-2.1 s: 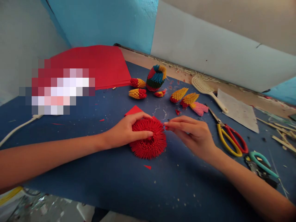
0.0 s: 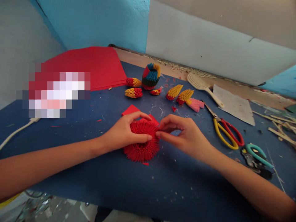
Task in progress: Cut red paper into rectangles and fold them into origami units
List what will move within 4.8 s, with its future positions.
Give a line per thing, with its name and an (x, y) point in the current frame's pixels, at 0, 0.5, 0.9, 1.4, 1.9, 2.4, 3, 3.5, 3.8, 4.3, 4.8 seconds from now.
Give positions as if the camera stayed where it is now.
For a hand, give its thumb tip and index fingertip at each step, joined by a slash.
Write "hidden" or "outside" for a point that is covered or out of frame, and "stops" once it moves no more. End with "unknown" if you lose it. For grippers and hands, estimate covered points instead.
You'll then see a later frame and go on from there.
small folded red origami unit: (174, 109) (174, 109) (174, 106) (169, 123) hidden hidden hidden hidden hidden hidden hidden
small folded red origami unit: (167, 123) (167, 123) (167, 123) (167, 123) (164, 123) (159, 123) (154, 129) (153, 130) (152, 128) (150, 129) (150, 130)
left hand: (153, 137)/(151, 123) (151, 137)/(149, 129) stops
right hand: (157, 135)/(158, 133) (181, 111)/(178, 108) (175, 108)/(174, 108) (174, 118)/(168, 117) (166, 124)/(162, 123) (164, 126)/(163, 122) (162, 133)/(160, 129) (161, 133)/(159, 130) (160, 133)/(158, 129) (159, 133)/(157, 129) (157, 133)/(159, 123)

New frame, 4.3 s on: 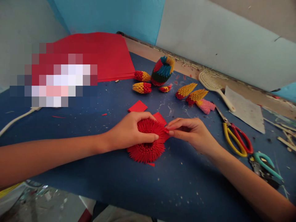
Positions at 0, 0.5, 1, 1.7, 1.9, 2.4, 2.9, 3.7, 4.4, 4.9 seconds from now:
red modular origami ring: (147, 141) (147, 140) (147, 139) (148, 138) (148, 138) (148, 136) stops
small folded red origami unit: hidden hidden hidden hidden hidden (178, 123) (175, 121) (167, 126) stops
left hand: (159, 137)/(158, 128) (160, 136)/(159, 127) (160, 135)/(158, 126) (162, 129)/(159, 124) (159, 132)/(158, 125) (160, 133)/(158, 122) (160, 132)/(157, 123) stops
right hand: (169, 134)/(167, 130) (168, 134)/(170, 123) (163, 134)/(169, 120) (163, 133)/(169, 122) (164, 132)/(168, 122) (179, 128)/(180, 124) (176, 124)/(174, 120) (169, 128)/(165, 126) stops

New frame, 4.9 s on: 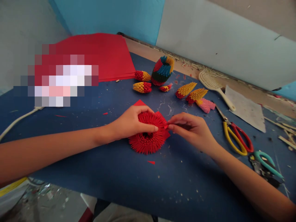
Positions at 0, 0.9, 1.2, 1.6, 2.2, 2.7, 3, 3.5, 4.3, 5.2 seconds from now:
red modular origami ring: (148, 133) (148, 134) (148, 134) (148, 133) (153, 127) (156, 125) (157, 117) (160, 123) (182, 113) (184, 114)
left hand: (159, 129)/(157, 120) (159, 131)/(158, 121) (158, 131)/(158, 121) (160, 131)/(159, 119) (163, 126)/(159, 114) (164, 122)/(160, 109) (161, 111)/(156, 102) (161, 115)/(162, 112) (154, 132)/(153, 120) (150, 127)/(149, 126)
right hand: (168, 127)/(167, 125) (164, 126)/(168, 119) (163, 126)/(166, 117) (162, 126)/(168, 115) (167, 120)/(164, 122) (166, 126)/(163, 122) (168, 126)/(166, 117) (172, 124)/(168, 116) (191, 111)/(191, 108) (190, 132)/(186, 115)

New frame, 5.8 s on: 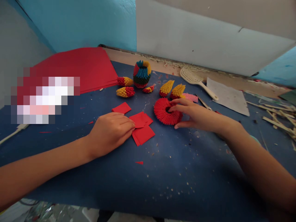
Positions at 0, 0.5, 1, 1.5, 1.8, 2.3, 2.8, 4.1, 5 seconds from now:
small red paper rectangle: (137, 121) (138, 120) (138, 126) (141, 134) (146, 132) (146, 130) (142, 129) (138, 144) (140, 141)
left hand: (134, 128)/(135, 127) (129, 125)/(129, 125) (135, 128)/(132, 129) (142, 140)/(138, 136) (142, 136)/(145, 128) (143, 135)/(145, 132) (145, 128)/(143, 129) (141, 133)/(140, 138) (142, 134)/(142, 138)
right hand: (175, 126)/(169, 113) (183, 116)/(176, 102) (164, 125)/(161, 114) (148, 139)/(144, 137) (146, 139)/(145, 132) (146, 133)/(145, 132) (145, 135)/(145, 135) (146, 149)/(138, 145) (145, 148)/(140, 148)

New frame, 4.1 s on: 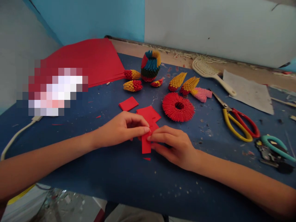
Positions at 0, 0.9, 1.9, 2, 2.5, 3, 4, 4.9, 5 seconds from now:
small red paper rectangle: (147, 140) (149, 138) (154, 132) (154, 132) (154, 134) (153, 131) (153, 134) (149, 132) (148, 133)
left hand: (150, 129)/(148, 134) (150, 130)/(150, 134) (150, 134)/(153, 134) (150, 134)/(154, 134) (150, 135)/(155, 137) (148, 133)/(146, 136) (153, 143)/(146, 144) (148, 131)/(150, 136) (148, 130)/(151, 135)
right hand: (154, 146)/(147, 142) (154, 145)/(148, 144) (153, 139)/(153, 132) (155, 138)/(153, 133) (156, 138)/(155, 137) (156, 135)/(155, 130) (154, 141)/(152, 134) (158, 138)/(151, 136) (158, 138)/(151, 137)

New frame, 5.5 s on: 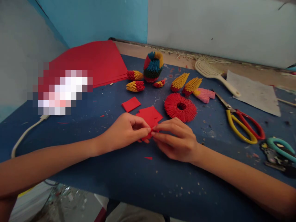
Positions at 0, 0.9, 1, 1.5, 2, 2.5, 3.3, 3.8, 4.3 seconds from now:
small red paper rectangle: (149, 134) (155, 145) (156, 140) (151, 129) (155, 128) (156, 129) (154, 128) (153, 129) (155, 135)
left hand: (151, 130)/(151, 135) (150, 145)/(147, 151) (152, 142)/(148, 147) (151, 133)/(148, 141) (151, 132)/(148, 140) (153, 135)/(152, 141) (153, 131)/(151, 133) (150, 130)/(150, 136) (151, 134)/(148, 143)
right hand: (157, 140)/(151, 138) (158, 139)/(156, 124) (162, 135)/(158, 125) (156, 132)/(155, 132) (157, 130)/(165, 125) (156, 130)/(155, 134) (156, 134)/(158, 120) (157, 136)/(158, 121) (157, 139)/(153, 127)

